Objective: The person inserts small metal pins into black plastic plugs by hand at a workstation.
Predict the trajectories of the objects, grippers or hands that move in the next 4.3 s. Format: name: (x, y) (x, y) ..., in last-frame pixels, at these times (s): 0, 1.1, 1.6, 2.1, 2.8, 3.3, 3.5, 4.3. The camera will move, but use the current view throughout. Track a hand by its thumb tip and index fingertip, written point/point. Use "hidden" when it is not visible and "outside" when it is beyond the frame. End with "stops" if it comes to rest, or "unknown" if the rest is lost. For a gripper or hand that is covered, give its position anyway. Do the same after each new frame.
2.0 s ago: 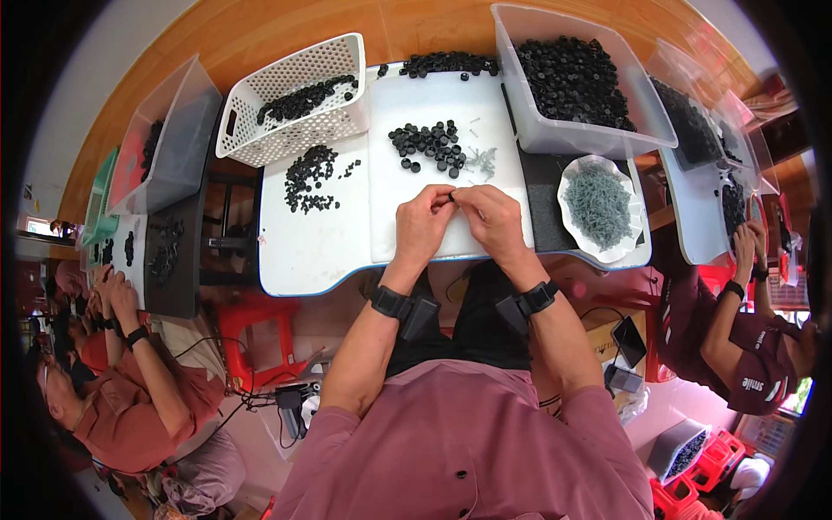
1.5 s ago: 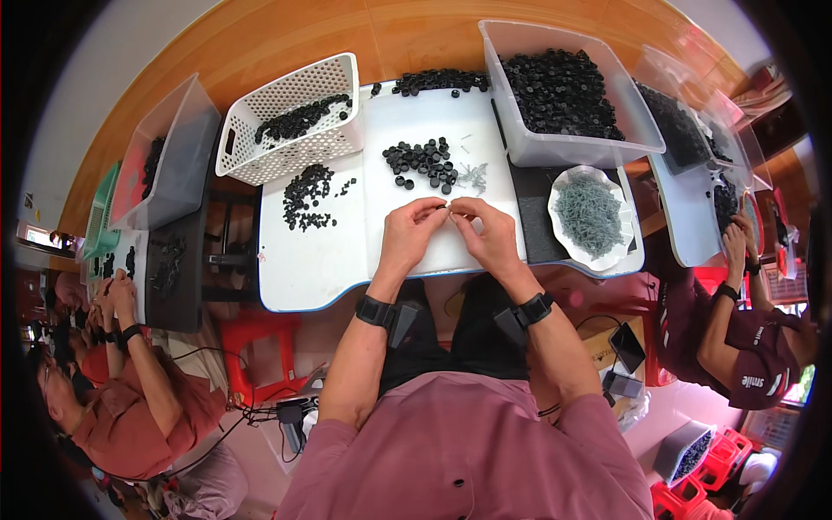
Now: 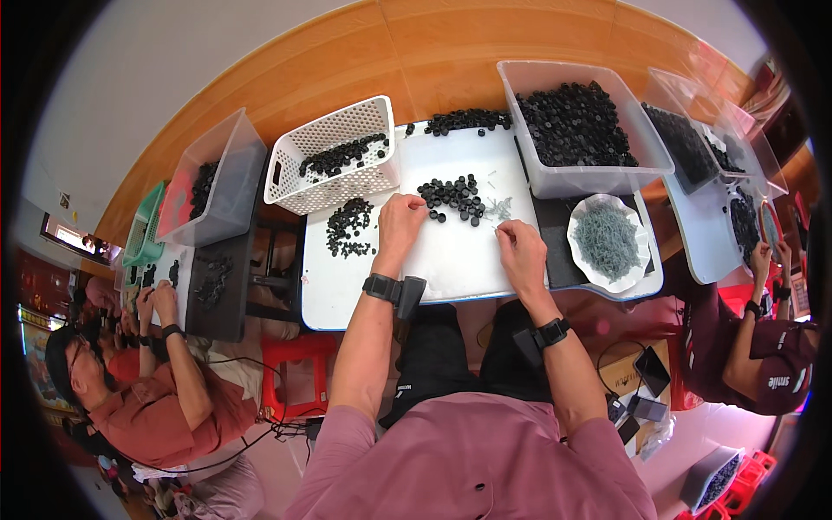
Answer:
black plastic plug: (424, 204) (478, 235) (481, 239) (482, 241) (482, 240) (480, 240) (482, 239) (493, 238)
small metal pin: (498, 227) (487, 235) (489, 238) (487, 242) (485, 243) (482, 244) (486, 243) (491, 233)
left hand: (423, 210)/(420, 202) (476, 241)/(475, 230) (480, 244)/(479, 233) (481, 246)/(480, 235) (482, 245)/(480, 233) (483, 247)/(480, 233) (482, 245)/(479, 232) (452, 227)/(454, 209)
right hand: (500, 232)/(504, 231) (494, 238)/(494, 231) (493, 240)/(493, 234) (493, 247)/(490, 241) (489, 243)/(491, 237) (488, 243)/(490, 238) (491, 240)/(488, 230) (495, 238)/(493, 231)

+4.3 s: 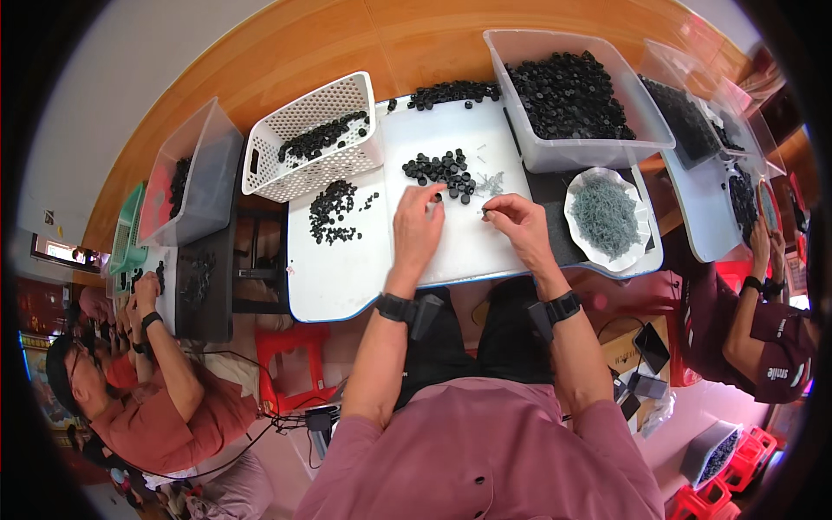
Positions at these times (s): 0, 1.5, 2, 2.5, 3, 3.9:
black plastic plug: (437, 198) (471, 218) stops
left hand: (442, 206)/(443, 187) (474, 225)/(468, 208) (474, 226)/(469, 211) (475, 226)/(469, 213) (472, 227)/(465, 216) (471, 224)/(472, 216)
right hand: (488, 216)/(485, 208) (482, 219)/(479, 211) (483, 218)/(481, 210) (483, 218)/(480, 211) (479, 223)/(477, 217) (499, 208)/(498, 197)

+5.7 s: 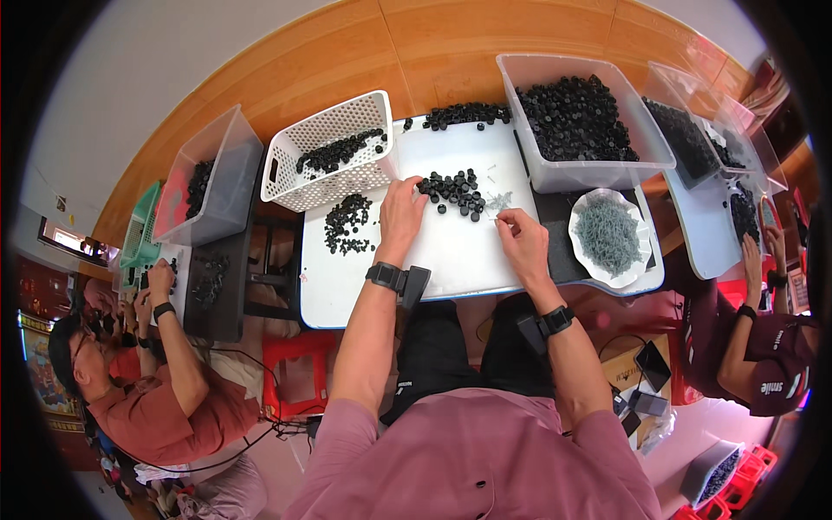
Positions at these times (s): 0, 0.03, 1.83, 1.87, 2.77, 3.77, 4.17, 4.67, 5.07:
black plastic plug: (421, 186) (421, 185) (474, 235) (474, 235) (479, 231) (482, 228) (482, 233) hidden hidden
small metal pin: (497, 220) (497, 219) (480, 234) (480, 234) (480, 235) (489, 229) (486, 232) (485, 232) hidden
left hand: (422, 196)/(419, 183) (422, 196)/(419, 183) (477, 239)/(473, 228) stops
right hand: (500, 221)/(502, 215) (500, 221)/(502, 215) (482, 238)/(482, 229) stops

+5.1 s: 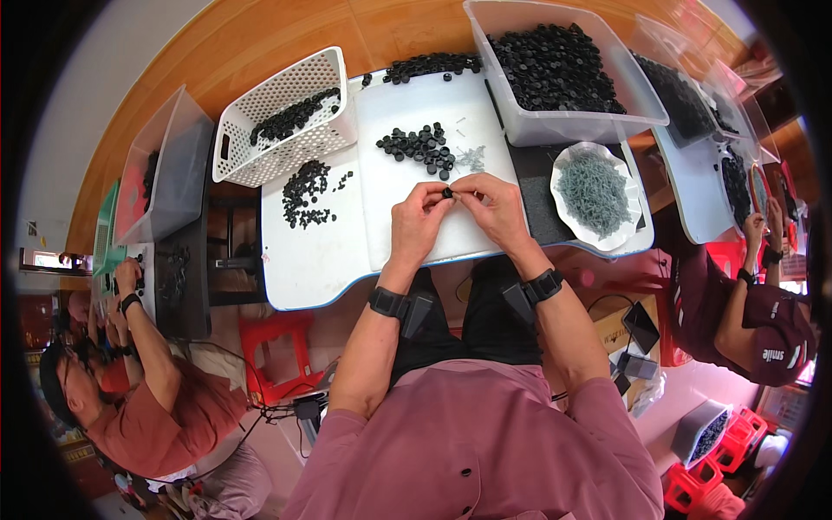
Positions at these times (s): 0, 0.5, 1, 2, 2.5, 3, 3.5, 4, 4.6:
black plastic plug: (447, 192) (444, 193) (448, 189) (425, 184) hidden hidden hidden hidden hidden
black plastic plug: hidden hidden hidden hidden hidden hidden (388, 150) (430, 188) (440, 193)
small metal pin: hidden hidden hidden hidden (469, 168) (474, 173) (469, 178) (453, 192) (451, 195)
left hand: (448, 200)/(443, 188) (447, 200)/(442, 187) (445, 193)/(445, 187) (436, 187)/(431, 176) (319, 112)/(310, 100) (385, 162)/(382, 151) (388, 157)/(380, 150) (434, 191)/(426, 179) (445, 200)/(438, 187)
right hand: (459, 194)/(455, 187) (457, 198)/(453, 193) (458, 195)/(456, 187) (463, 170)/(468, 169) (478, 178)/(476, 171) (475, 177)/(479, 173) (472, 180)/(475, 175) (460, 190)/(460, 183) (459, 192)/(458, 185)

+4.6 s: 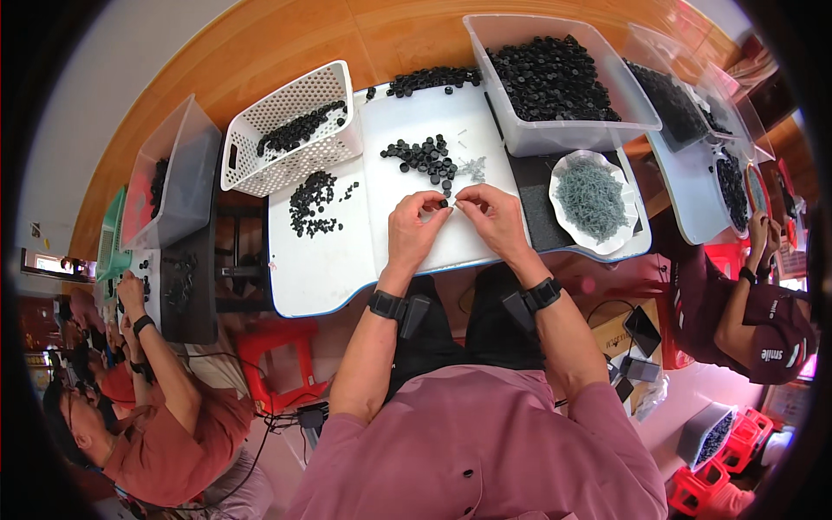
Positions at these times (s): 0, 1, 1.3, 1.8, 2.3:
black plastic plug: (443, 203) (450, 206) (454, 204) (461, 195) (457, 195)
left hand: (448, 209)/(441, 197) (450, 213)/(447, 199) (453, 212)/(449, 198) (426, 191)/(426, 174) (427, 191)/(428, 175)

